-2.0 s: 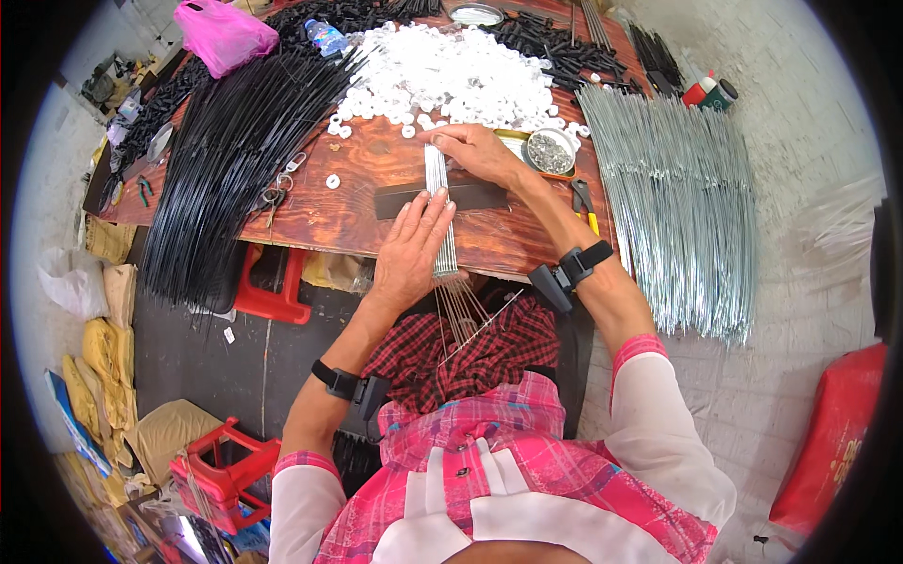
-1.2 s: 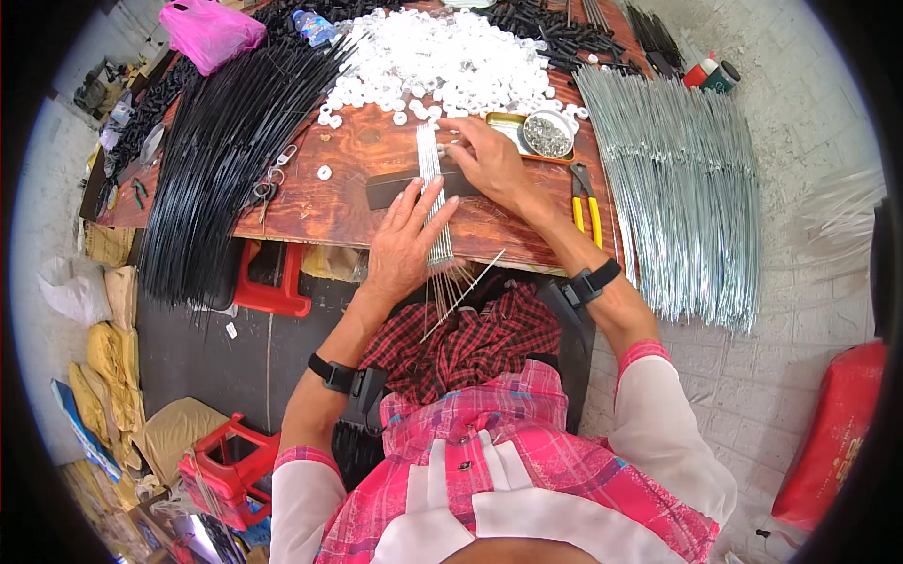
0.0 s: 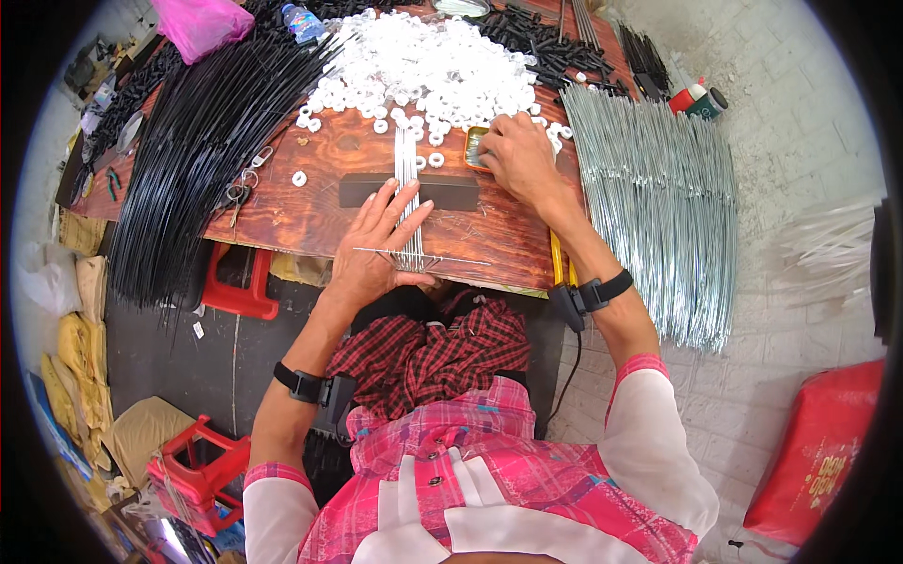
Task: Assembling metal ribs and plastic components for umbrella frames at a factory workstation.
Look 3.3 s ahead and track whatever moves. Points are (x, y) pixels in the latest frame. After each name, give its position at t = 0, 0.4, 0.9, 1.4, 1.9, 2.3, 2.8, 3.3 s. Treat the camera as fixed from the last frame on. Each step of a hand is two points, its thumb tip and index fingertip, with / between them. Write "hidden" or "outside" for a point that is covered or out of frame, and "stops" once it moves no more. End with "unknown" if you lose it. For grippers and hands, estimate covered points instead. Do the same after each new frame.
thin silver wire: (423, 255) (426, 257) (426, 264) (432, 270) (431, 274) (429, 276) (431, 279) (430, 284)
right hand: (488, 153)/(488, 152) (485, 147)/(486, 144) (444, 137)/(442, 131) (435, 138)/(425, 134) (440, 139)/(424, 136) (434, 140)/(423, 136) stops

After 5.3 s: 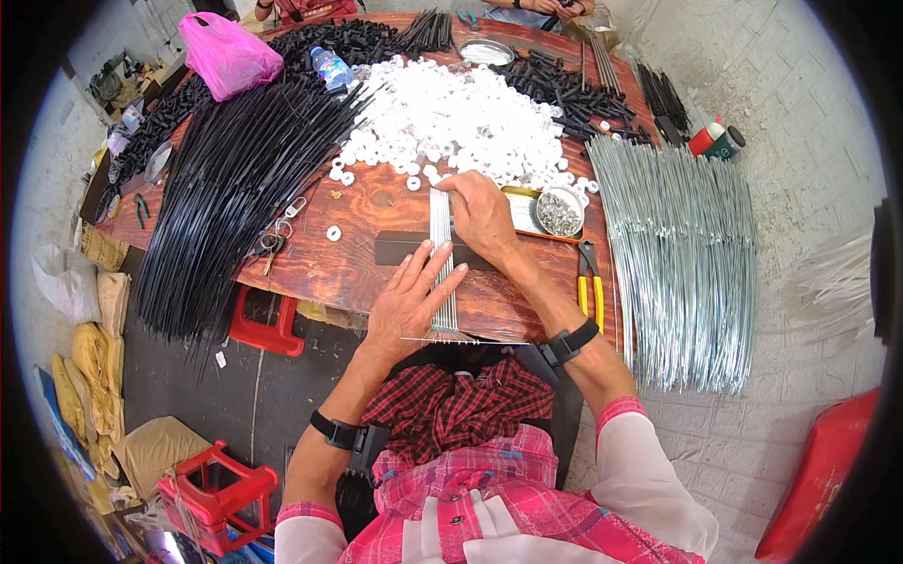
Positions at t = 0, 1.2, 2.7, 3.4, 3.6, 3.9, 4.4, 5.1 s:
bundle of metal umbrella ribs with brown stretchers: (444, 295) (443, 290) (439, 296) (451, 310) (442, 300) (445, 321) (437, 305) (450, 318)
thin silver wire: (464, 341) (461, 302) (455, 280) (467, 287) (464, 280) (453, 295) (463, 278) (465, 283)
left hand: (467, 338)/(461, 269) (458, 332)/(463, 261) (449, 323)/(464, 267) (443, 302)/(458, 292) (445, 298)/(458, 280) (465, 307)/(470, 291) (443, 296)/(451, 272) (439, 307)/(446, 280)
right hand: (457, 192)/(445, 187) (494, 264)/(468, 257) (436, 326)/(436, 312) (441, 323)/(437, 310) (442, 311)/(440, 299) (458, 319)/(455, 302) (450, 306)/(455, 292) (452, 319)/(465, 309)

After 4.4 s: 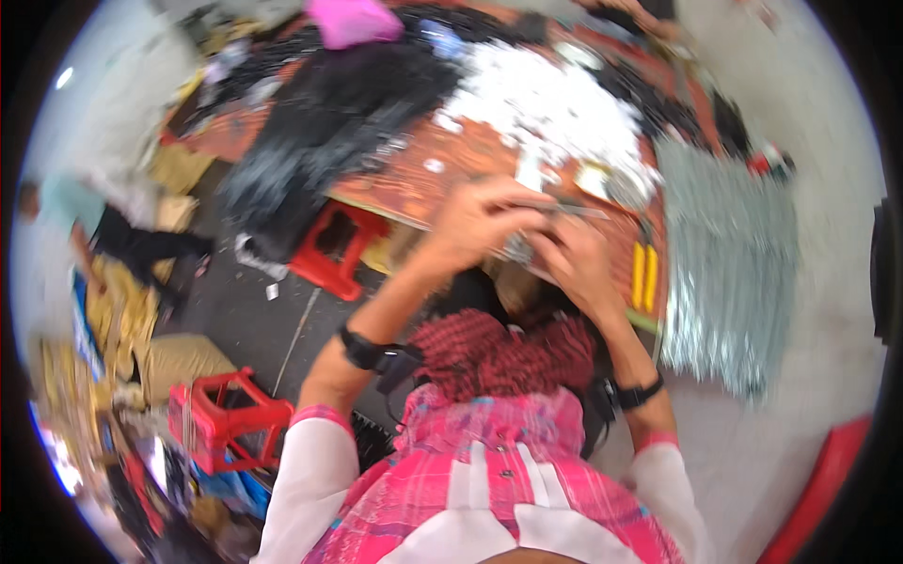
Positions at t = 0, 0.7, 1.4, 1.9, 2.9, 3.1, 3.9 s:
thin silver wire: (553, 209) (554, 212) (541, 206) (540, 210) (516, 188) (515, 189) (562, 200)
left hand: (534, 220)/(544, 203) (530, 227)/(540, 207) (525, 224)/(535, 206) (526, 225)/(535, 211) (516, 244)/(526, 218) (515, 240)/(525, 216) (528, 222)/(533, 205)
right hand: (534, 239)/(539, 231) (535, 245)/(547, 243) (526, 241)/(530, 232) (517, 248)/(522, 234) (520, 250)/(520, 238) (521, 251)/(519, 238) (561, 208)/(552, 192)

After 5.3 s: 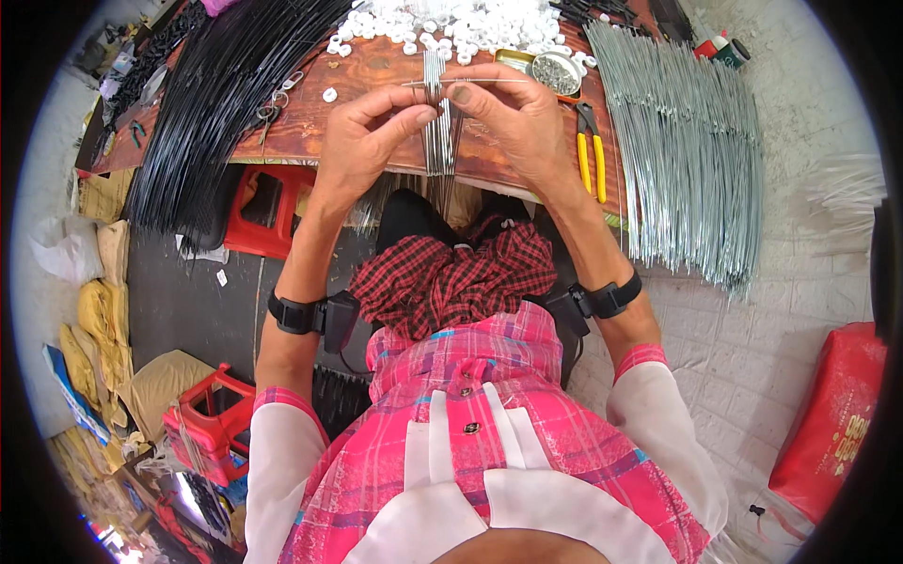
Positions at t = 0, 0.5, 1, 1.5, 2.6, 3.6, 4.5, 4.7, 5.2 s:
thin silver wire: (466, 82) (468, 84) (484, 83) (478, 84) (487, 84) (485, 90) (494, 89) stops
left hand: (426, 114)/(433, 100) (427, 115)/(432, 101) (426, 115)/(428, 102) (423, 116)/(425, 99) (425, 115)/(425, 101) (428, 118)/(432, 103) (432, 144)/(435, 135) (433, 139)/(434, 133) (430, 133)/(432, 122)
right hand: (453, 94)/(446, 78) (451, 93)/(444, 82) (454, 91)/(449, 77) (452, 89)/(448, 77) (461, 85)/(454, 80) (456, 94)/(448, 87) (469, 90)/(462, 82) stops

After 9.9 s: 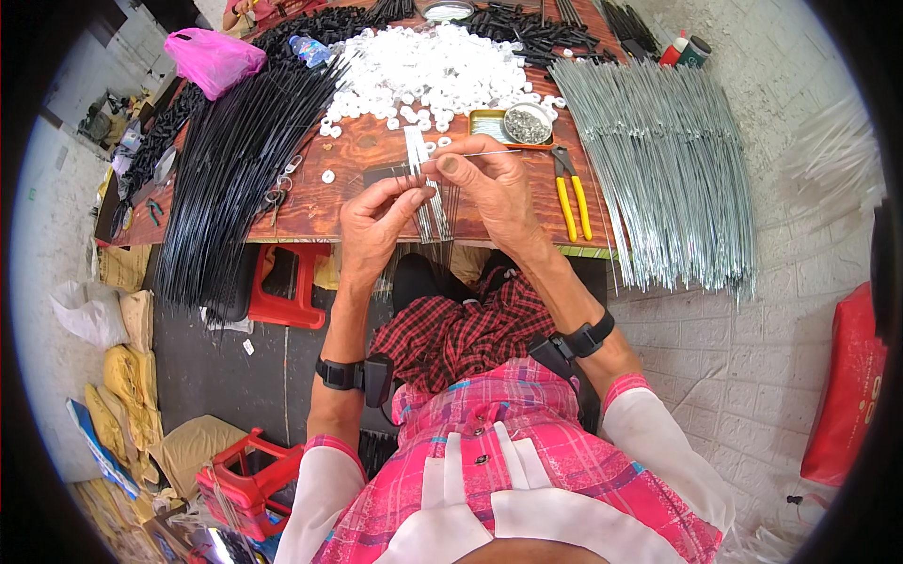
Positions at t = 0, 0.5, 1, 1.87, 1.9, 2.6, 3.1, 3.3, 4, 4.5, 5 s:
thin silver wire: (471, 155) (473, 153) (473, 153) (472, 155) (472, 155) (473, 164) (464, 159) (462, 159) (457, 163) (455, 165) (437, 179)
left hand: (417, 195)/(421, 180) (417, 196)/(419, 182) (418, 197)/(419, 182) (422, 196)/(425, 181) (422, 196)/(426, 182) (424, 198)/(429, 200) (437, 213)/(440, 220) (440, 210)/(451, 209) (437, 212)/(453, 206) (436, 210)/(452, 214) (452, 234)/(457, 221)
right hand: (445, 162)/(438, 156) (443, 161)/(435, 155) (445, 162)/(436, 154) (439, 165)/(433, 157) (438, 166)/(432, 157) (421, 183)/(410, 177) (424, 186)/(409, 180) (456, 150)/(423, 150) (458, 147)/(422, 173) (448, 155)/(418, 173) (439, 177)/(402, 187)

